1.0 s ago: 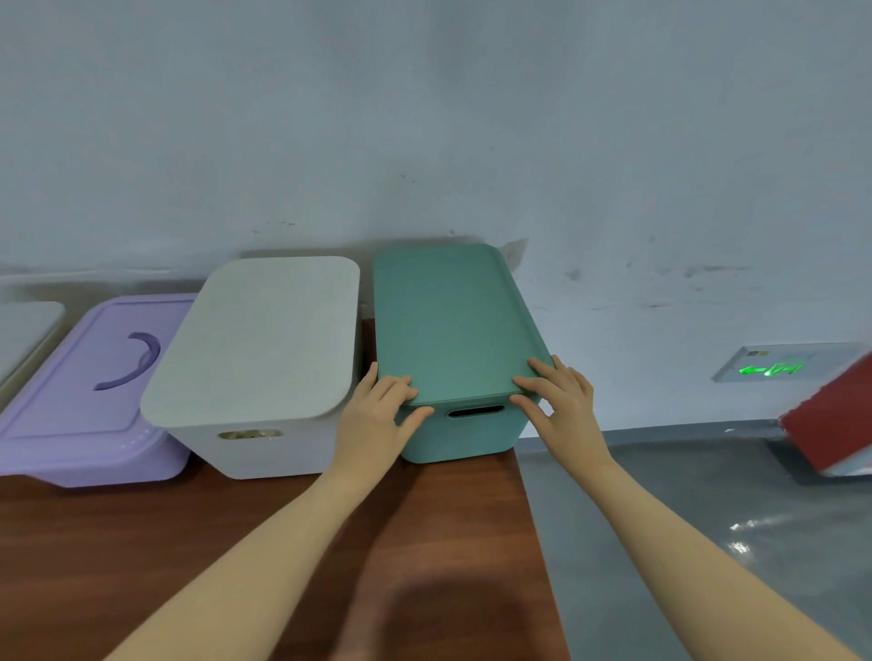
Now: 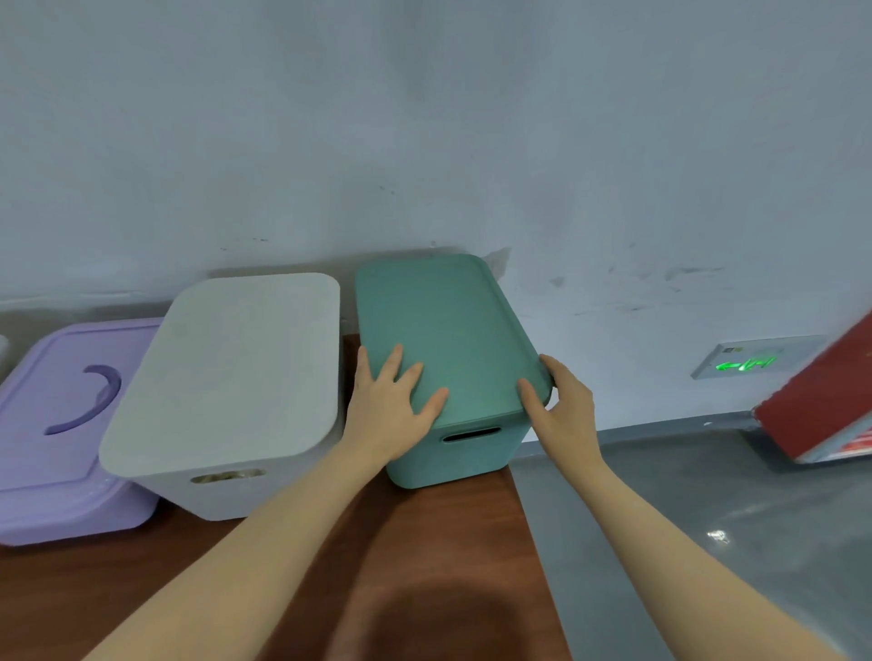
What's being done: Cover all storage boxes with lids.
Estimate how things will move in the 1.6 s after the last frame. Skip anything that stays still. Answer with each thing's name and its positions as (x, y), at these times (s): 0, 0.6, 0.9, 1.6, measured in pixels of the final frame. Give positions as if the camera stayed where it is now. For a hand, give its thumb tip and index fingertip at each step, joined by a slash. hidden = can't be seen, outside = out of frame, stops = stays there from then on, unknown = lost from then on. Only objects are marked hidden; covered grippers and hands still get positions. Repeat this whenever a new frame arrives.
left hand: (444, 388)/(417, 357) (445, 394)/(424, 354) (433, 364)/(414, 331) (419, 310)/(399, 282)
right hand: (522, 382)/(532, 359) (519, 385)/(529, 375) (471, 360)/(483, 332) (450, 306)/(461, 277)

